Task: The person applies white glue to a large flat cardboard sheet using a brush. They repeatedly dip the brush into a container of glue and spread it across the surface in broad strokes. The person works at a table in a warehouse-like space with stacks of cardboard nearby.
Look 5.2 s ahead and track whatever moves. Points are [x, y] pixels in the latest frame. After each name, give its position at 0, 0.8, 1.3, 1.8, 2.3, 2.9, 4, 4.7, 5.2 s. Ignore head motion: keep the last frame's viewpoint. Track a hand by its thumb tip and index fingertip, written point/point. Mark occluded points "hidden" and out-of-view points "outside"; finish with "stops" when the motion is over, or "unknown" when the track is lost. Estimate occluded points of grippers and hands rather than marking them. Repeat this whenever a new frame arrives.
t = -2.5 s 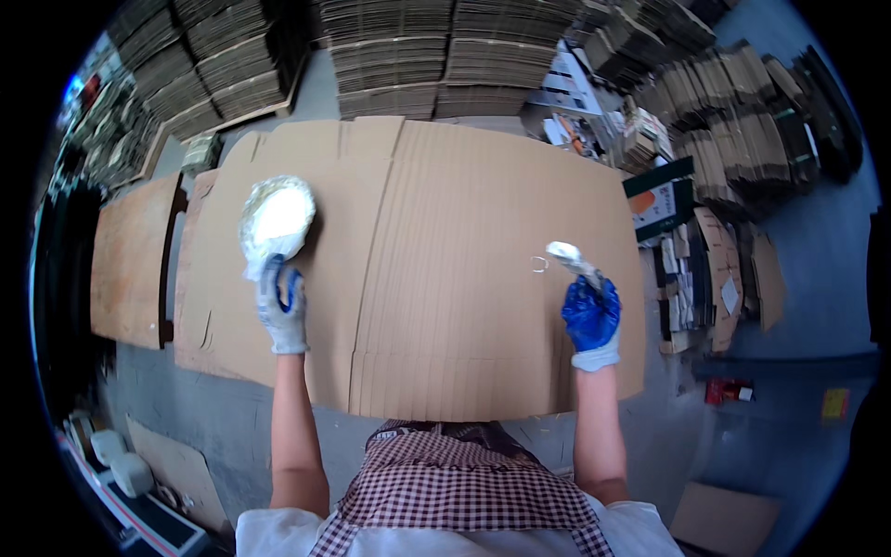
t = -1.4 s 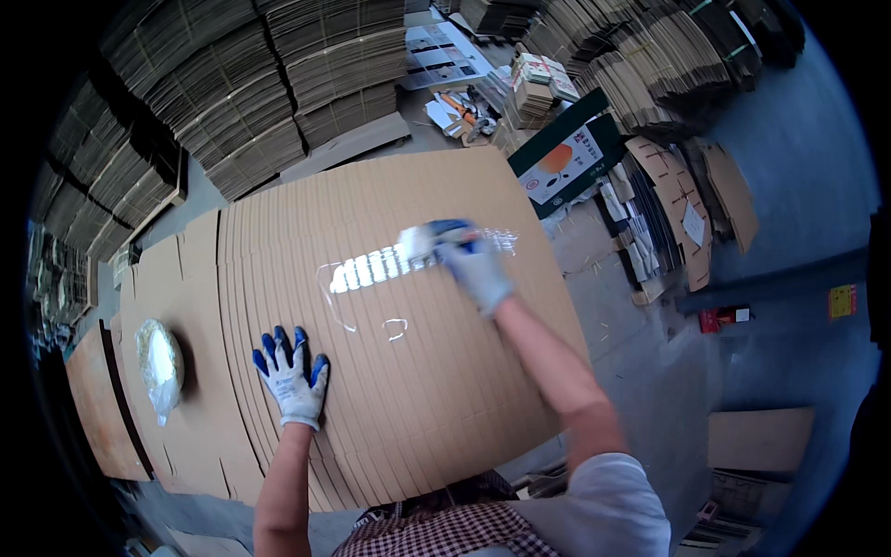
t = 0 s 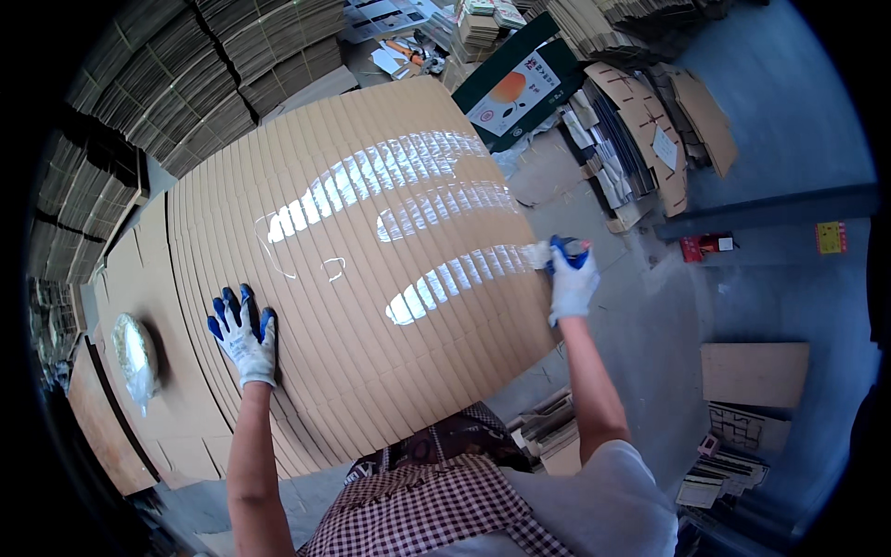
glue brush: [551, 253] [470, 237] [529, 211] [551, 272] [562, 260] [449, 223] [478, 139] [374, 156] [436, 127]
right hand: [546, 249]/[556, 247] [470, 251]/[481, 232] [516, 219]/[530, 210] [540, 285]/[554, 268] [556, 267]/[571, 255] [436, 243]/[442, 219] [471, 146]/[483, 133] [377, 164]/[385, 143] [421, 136]/[433, 120]

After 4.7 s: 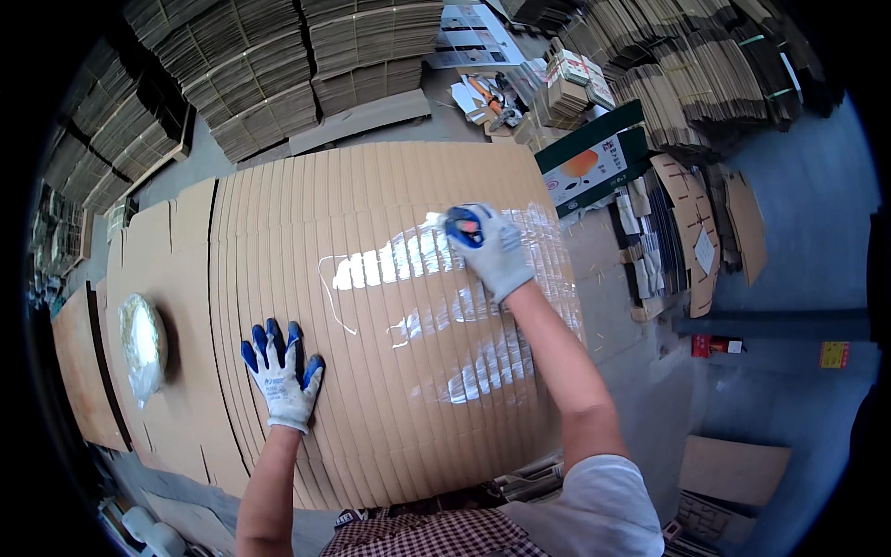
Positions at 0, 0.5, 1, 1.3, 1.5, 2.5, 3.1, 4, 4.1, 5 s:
glue brush: [455, 223] [520, 208] [455, 206] [438, 204] [431, 203] [338, 278] [470, 290] [557, 263] [549, 271] [531, 248]
left hand: [309, 365]/[289, 325] [319, 363]/[295, 325] [332, 360]/[307, 322] [338, 359]/[311, 320] unknown
right hand: [456, 233]/[468, 212] [504, 214]/[518, 199] [433, 211]/[461, 202] [420, 209]/[445, 196] [416, 209]/[439, 194] [333, 291]/[341, 263] [459, 300]/[474, 288] [540, 269]/[556, 262] [534, 277]/[552, 268] [525, 257]/[543, 241]

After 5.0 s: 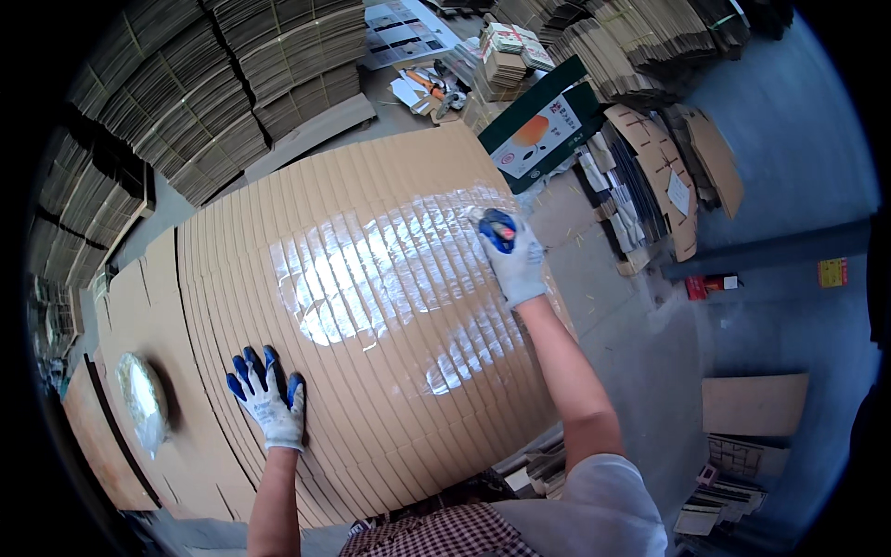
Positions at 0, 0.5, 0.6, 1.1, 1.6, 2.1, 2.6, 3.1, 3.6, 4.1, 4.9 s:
glue brush: [491, 224] [475, 186] [481, 181] [500, 175] [412, 192] [392, 199] [331, 213] [291, 242] [288, 234] [361, 248] [452, 339]
left hand: [289, 381]/[264, 350] [295, 382]/[271, 349] [295, 383]/[270, 349] [301, 381]/[274, 348] [307, 378]/[276, 347] [315, 376]/[284, 343] [319, 375]/[286, 342] [321, 369]/[291, 338] [322, 367]/[294, 337] [321, 367]/[291, 336] [312, 367]/[281, 336]
right hand: [486, 235]/[503, 215] [465, 193]/[482, 175] [468, 189]/[485, 174] [486, 183]/[502, 171] [402, 205]/[419, 188] [384, 211]/[399, 190] [326, 223]/[337, 203] [284, 236]/[307, 220] [274, 240]/[292, 217] [350, 265]/[358, 238] [437, 345]/[450, 331]

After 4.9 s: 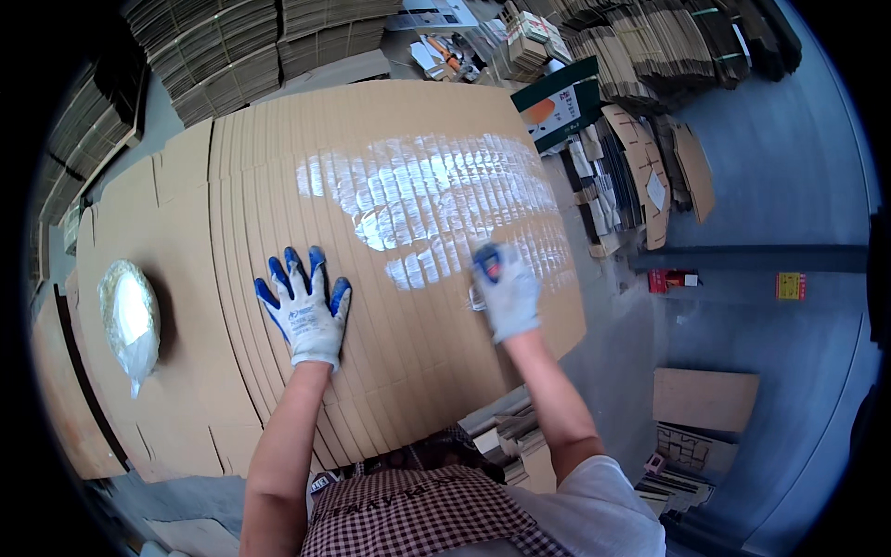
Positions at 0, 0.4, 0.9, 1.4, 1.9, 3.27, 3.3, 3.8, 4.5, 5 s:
glue brush: [487, 263] [527, 229] [493, 245] [554, 221] [557, 287] [569, 285] [570, 285] [535, 312] [536, 298] [458, 328]
left hand: [338, 287]/[311, 251] [328, 289]/[303, 252] [312, 292]/[291, 257] [304, 292]/[286, 257] [322, 300]/[309, 266] [413, 350]/[416, 318] [412, 351]/[416, 318] [412, 351]/[416, 318] [427, 350]/[426, 318] [247, 325]/[225, 295]
right hand: [474, 268]/[485, 256] [513, 239]/[523, 229] [494, 249]/[502, 237] [552, 223]/[562, 215] [551, 298]/[561, 282] [567, 301]/[565, 287] [570, 300]/[568, 286] [544, 334]/[542, 320] [538, 313]/[540, 295] [460, 343]/[470, 317]

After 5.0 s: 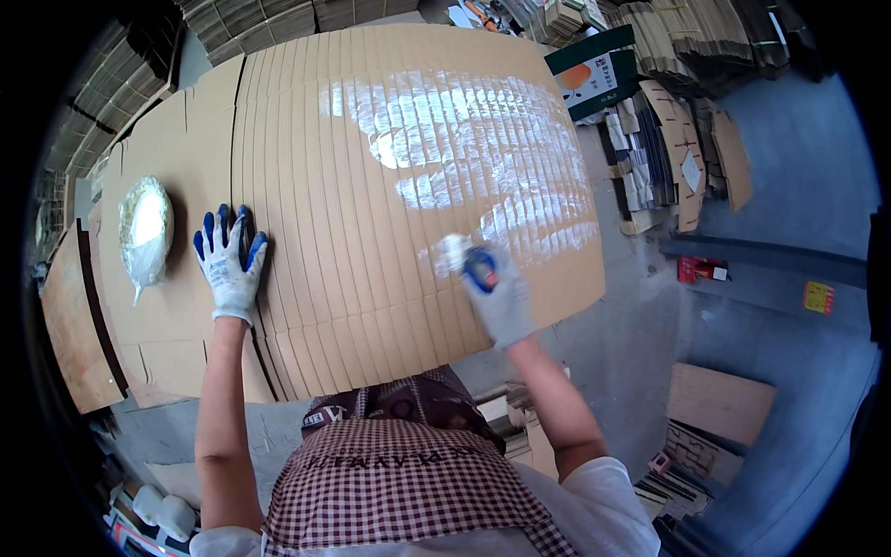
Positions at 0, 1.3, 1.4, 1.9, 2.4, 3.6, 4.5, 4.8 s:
glue brush: [466, 259] [437, 194] [371, 210] [393, 167] [418, 120] [313, 87] [258, 98] [243, 118]
left hand: [256, 241]/[239, 209] [270, 245]/[251, 211] [271, 244]/[253, 210] [273, 246]/[254, 211] [275, 248]/[255, 212] [282, 247]/[262, 215] [291, 242]/[274, 210] [288, 243]/[267, 210]
right hand: [467, 275]/[480, 249] [430, 207]/[437, 176] [378, 239]/[372, 207] [397, 188]/[398, 162] [414, 135]/[421, 122] [308, 85]/[321, 76] [248, 97]/[259, 85] [234, 123]/[250, 113]

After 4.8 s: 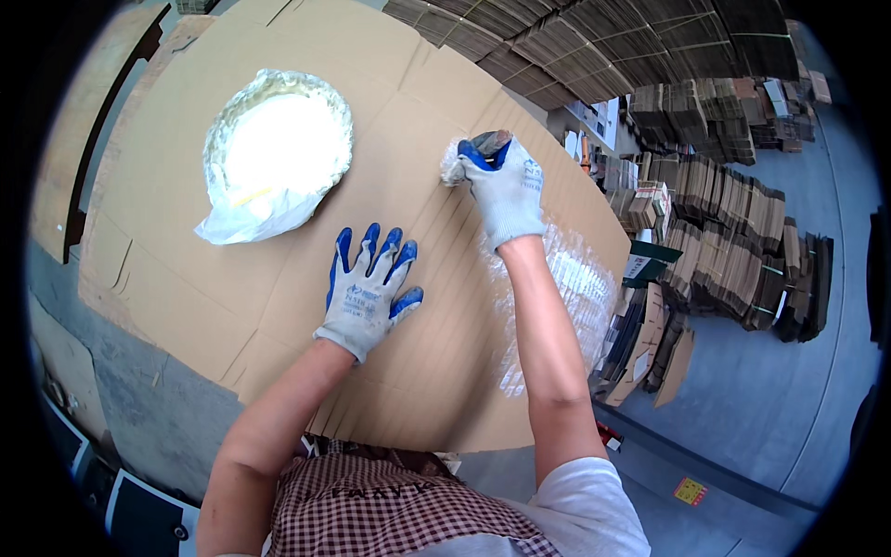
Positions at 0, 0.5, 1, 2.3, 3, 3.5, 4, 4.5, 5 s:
glue brush: [472, 155] [468, 184] [488, 151] [505, 251] [587, 278] [529, 214] [527, 196] [498, 243] [454, 229]
left hand: [413, 296]/[411, 248] [409, 289]/[402, 243] [410, 291]/[404, 246] [388, 284]/[391, 239] [367, 279]/[378, 235] [381, 285]/[381, 238] [405, 295]/[403, 246] [405, 281]/[403, 245] [370, 261]/[374, 231]
right hand: [464, 151]/[477, 154] [459, 180]/[472, 180] [489, 140]/[501, 145] [497, 271]/[506, 249] [580, 283]/[589, 273] [522, 234]/[536, 209] [531, 213]/[538, 196] [489, 240]/[504, 236] [442, 224]/[459, 218]

